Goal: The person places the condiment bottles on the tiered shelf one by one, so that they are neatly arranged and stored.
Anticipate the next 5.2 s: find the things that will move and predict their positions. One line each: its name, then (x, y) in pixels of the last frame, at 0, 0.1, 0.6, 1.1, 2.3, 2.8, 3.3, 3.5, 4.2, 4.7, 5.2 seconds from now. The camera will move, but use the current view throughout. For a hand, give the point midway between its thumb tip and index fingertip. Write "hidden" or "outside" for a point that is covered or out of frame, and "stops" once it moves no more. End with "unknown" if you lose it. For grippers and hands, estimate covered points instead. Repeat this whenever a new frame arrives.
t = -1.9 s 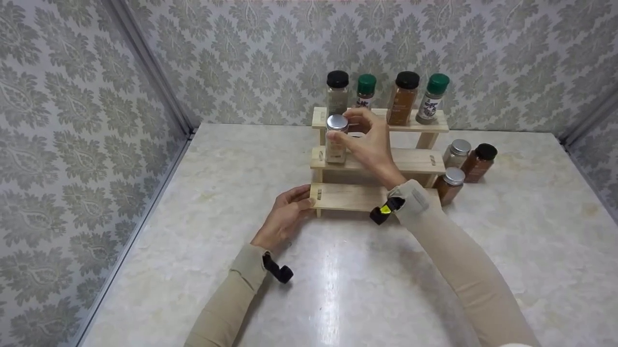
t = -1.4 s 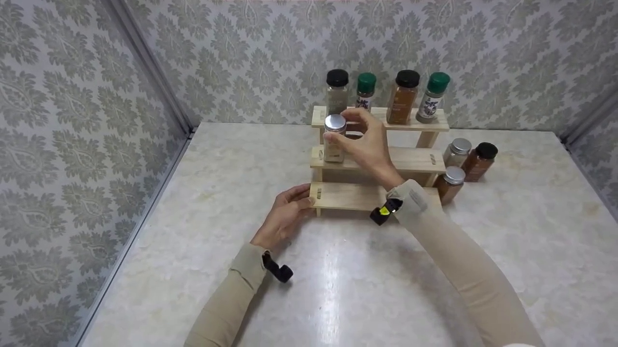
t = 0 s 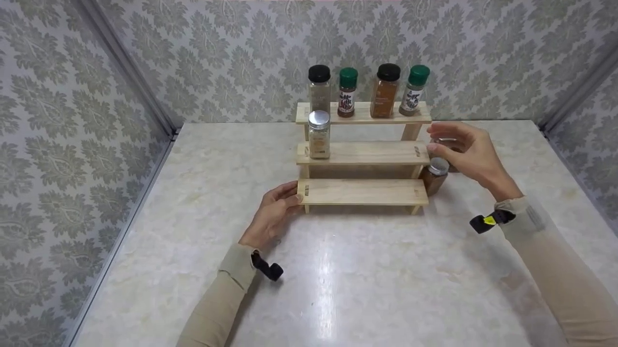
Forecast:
silver-capped jar of brown spice: (435, 175) (435, 175) (434, 175) (434, 175) (446, 143) (424, 131) (395, 131) (386, 130) (358, 134) (347, 137) (348, 136)
right hand: (423, 135) (426, 141) (428, 159) (428, 163) (445, 124) (422, 113) (391, 111) (381, 110) (353, 113) (342, 119) (343, 122)

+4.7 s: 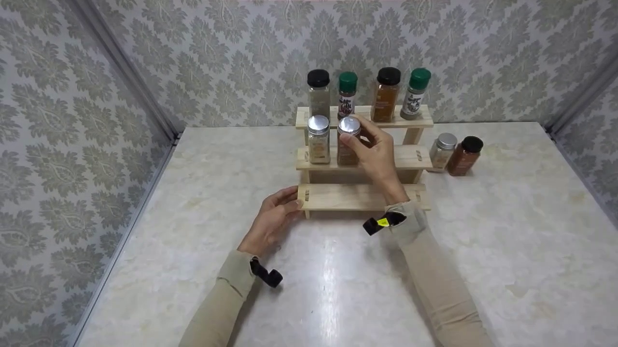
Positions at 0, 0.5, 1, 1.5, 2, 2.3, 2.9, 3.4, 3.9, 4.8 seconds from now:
black-capped jar of red spice: (464, 156) (464, 156) (464, 156) (464, 156) (464, 156) (464, 156) (464, 156) (465, 156) (476, 144) (468, 123)
right hand: (342, 124) (343, 127) (343, 130) (385, 123) (458, 117) (466, 127) (462, 141) (462, 144) (474, 131) (465, 107)

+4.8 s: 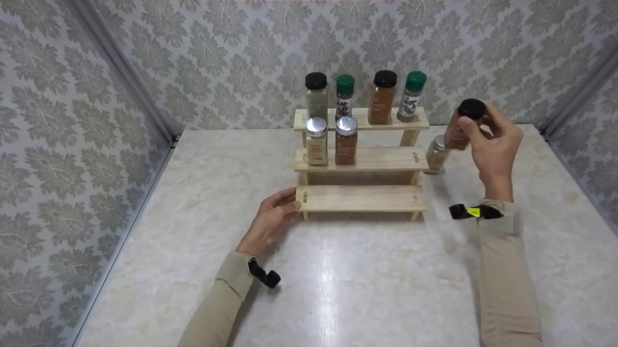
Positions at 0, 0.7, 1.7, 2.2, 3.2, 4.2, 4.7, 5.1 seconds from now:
black-capped jar of red spice: (463, 124) (410, 127) (381, 142) stops
right hand: (460, 109) (408, 113) (378, 127) (377, 128) (441, 122) (436, 141) (435, 140) (437, 134)

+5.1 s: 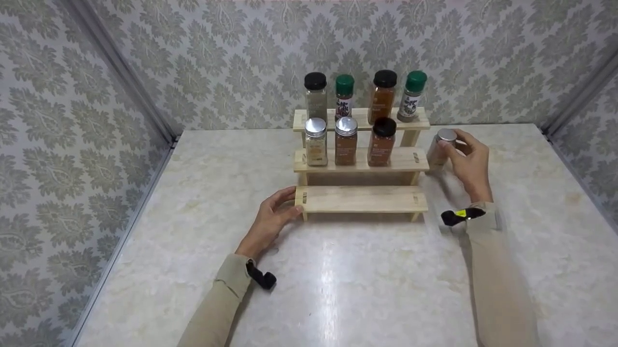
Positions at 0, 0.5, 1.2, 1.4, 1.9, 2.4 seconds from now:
silver-capped jar of beige spice: (440, 149) (447, 141) (458, 128) (458, 126) (448, 125) (426, 131)
right hand: (437, 134) (444, 125) (457, 111) (458, 107) (447, 107) (426, 114)

